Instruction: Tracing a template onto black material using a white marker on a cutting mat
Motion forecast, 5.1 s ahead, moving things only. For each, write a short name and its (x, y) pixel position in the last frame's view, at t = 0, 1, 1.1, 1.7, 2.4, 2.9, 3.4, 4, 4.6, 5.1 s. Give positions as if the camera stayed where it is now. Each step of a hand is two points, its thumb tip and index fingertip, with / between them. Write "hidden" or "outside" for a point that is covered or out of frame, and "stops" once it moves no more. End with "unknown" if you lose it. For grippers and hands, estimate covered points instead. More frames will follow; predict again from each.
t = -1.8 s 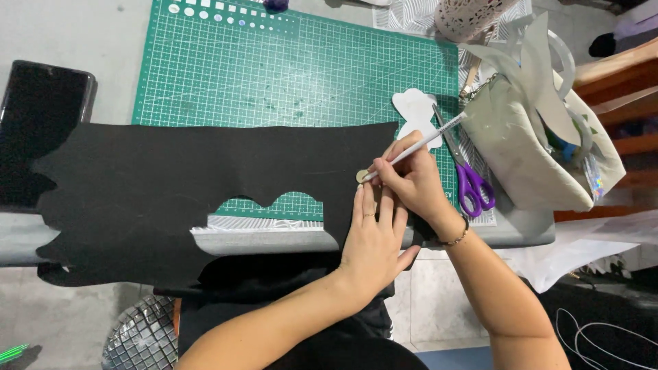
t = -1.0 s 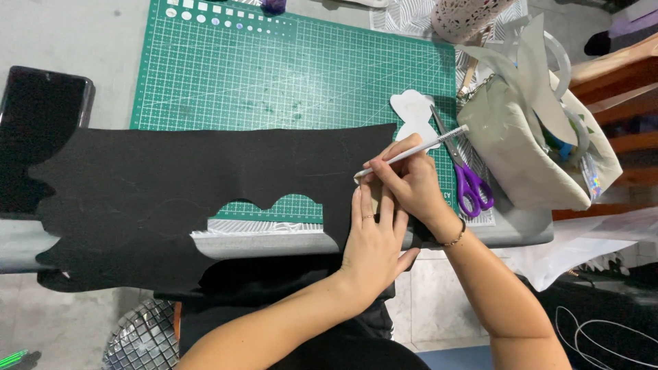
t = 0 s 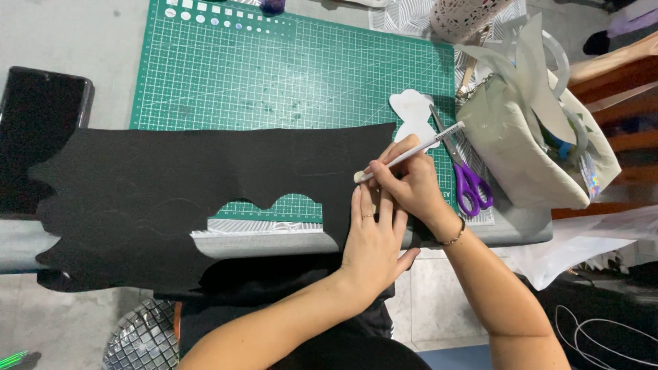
white marking pencil: (411, 152) (416, 153) (421, 152) (422, 217) (437, 184) (425, 192) stops
left hand: (416, 253)/(401, 200) (418, 253)/(401, 198) (419, 253)/(402, 198) (377, 192)/(377, 193) (374, 187)/(387, 190) (371, 191)/(385, 189) stops
right hand: (370, 162)/(386, 160) (376, 155)/(392, 154) (380, 153)/(396, 153) (407, 193)/(406, 193) (390, 179)/(408, 184) (379, 183)/(397, 187) (374, 185)/(392, 191) (373, 187)/(392, 192) stops

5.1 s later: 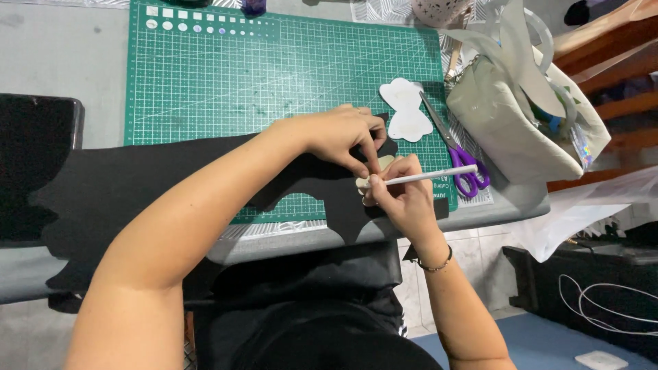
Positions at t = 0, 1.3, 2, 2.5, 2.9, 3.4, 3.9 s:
white marking pencil: (418, 178) (423, 179) (419, 181) (420, 182) (451, 174) (428, 184) (426, 188)
left hand: (365, 180)/(378, 176) (367, 190)/(379, 177) (367, 191)/(377, 177) (368, 190)/(379, 178) (367, 187)/(379, 177) (370, 193)/(378, 175) (369, 196)/(374, 176)
right hand: (370, 177)/(389, 181) (375, 181)/(392, 186) (368, 181)/(387, 186) (367, 182)/(386, 186) (407, 167)/(422, 167) (377, 185)/(395, 186) (372, 189)/(391, 191)

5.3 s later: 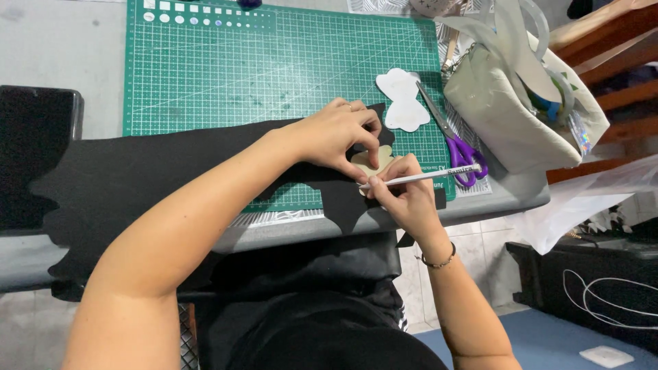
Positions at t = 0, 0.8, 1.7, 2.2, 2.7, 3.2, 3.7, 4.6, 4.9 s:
white marking pencil: (422, 177) (442, 161) (428, 165) (428, 162) (507, 178) (525, 220) (463, 209) (457, 195) (480, 185)
beige scalloped template: (372, 171) (372, 171) (372, 171) (372, 171) (376, 167) (262, 167) (266, 235) (187, 231) (215, 218)
black sheet of material: (225, 175) (225, 175) (225, 175) (225, 175) (225, 175) (225, 175) (225, 175) (249, 185) (272, 175)
left hand: (364, 186)/(369, 165) (369, 187)/(369, 165) (366, 187)/(369, 163) (365, 188)/(368, 163) (368, 192)/(360, 146) (240, 154)/(240, 149) (250, 223)/(241, 217) (162, 225)/(158, 232) (197, 210)/(192, 219)
right hand: (367, 178)/(386, 181) (396, 178)/(414, 169) (385, 181)/(402, 177) (386, 178)/(404, 174) (466, 172)/(485, 169) (496, 198)/(496, 197) (449, 184)/(447, 157) (428, 188)/(435, 186) (451, 174)/(466, 171)

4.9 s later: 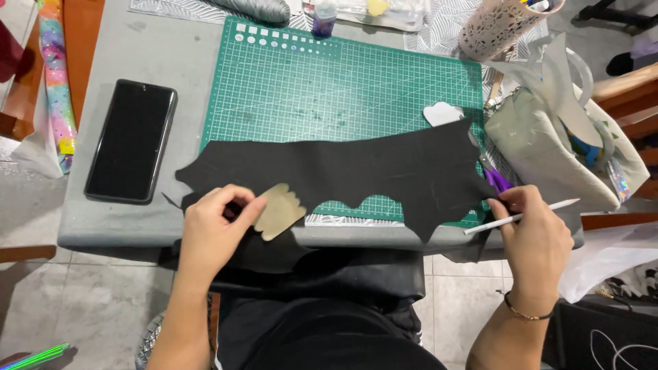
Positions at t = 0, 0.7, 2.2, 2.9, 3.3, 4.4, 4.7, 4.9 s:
white marking pencil: (520, 217) (414, 181) (407, 186) (400, 188) (399, 188) (433, 109) (419, 122) (419, 121)
beige scalloped template: (278, 211) (353, 166) (353, 161) stops
left hand: (262, 202)/(256, 209) (347, 151)/(332, 161) (351, 144)/(331, 157) (340, 148)/(324, 155) (340, 149)/(324, 142) (362, 172)/(371, 155) stops
right hand: (492, 203)/(507, 202) (386, 174)/(384, 156) (395, 173)/(371, 162) (393, 177)/(366, 163) (394, 178)/(365, 163) (396, 120)/(410, 116) (384, 129)/(397, 129) (383, 130)/(396, 129)

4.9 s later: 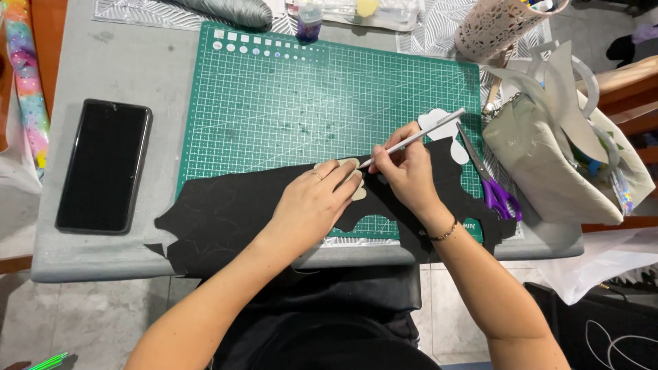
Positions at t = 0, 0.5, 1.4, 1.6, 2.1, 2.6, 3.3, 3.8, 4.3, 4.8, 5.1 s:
white marking pencil: (412, 138) (427, 133) (426, 135) (390, 170) (381, 175) (432, 124) (413, 139) stops
right hand: (374, 147)/(388, 146) (392, 135)/(406, 134) (389, 135)/(398, 127) (369, 152)/(358, 146) (360, 163)/(359, 161) (392, 136)/(395, 128) (369, 151)/(385, 150) (372, 149)/(387, 149) stops

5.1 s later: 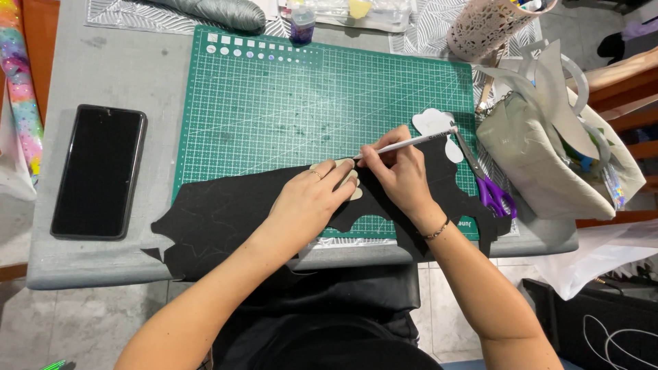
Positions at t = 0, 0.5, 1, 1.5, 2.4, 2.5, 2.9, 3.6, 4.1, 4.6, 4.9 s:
white marking pencil: (405, 143) (405, 145) (406, 144) (404, 145) (409, 155) stops
right hand: (362, 147)/(377, 147) (362, 153)/(378, 152) (365, 149)/(380, 150) (360, 148)/(377, 148) (366, 158)/(380, 158) (368, 157)/(382, 158) (370, 160)/(384, 162) (364, 159)/(379, 160) stops

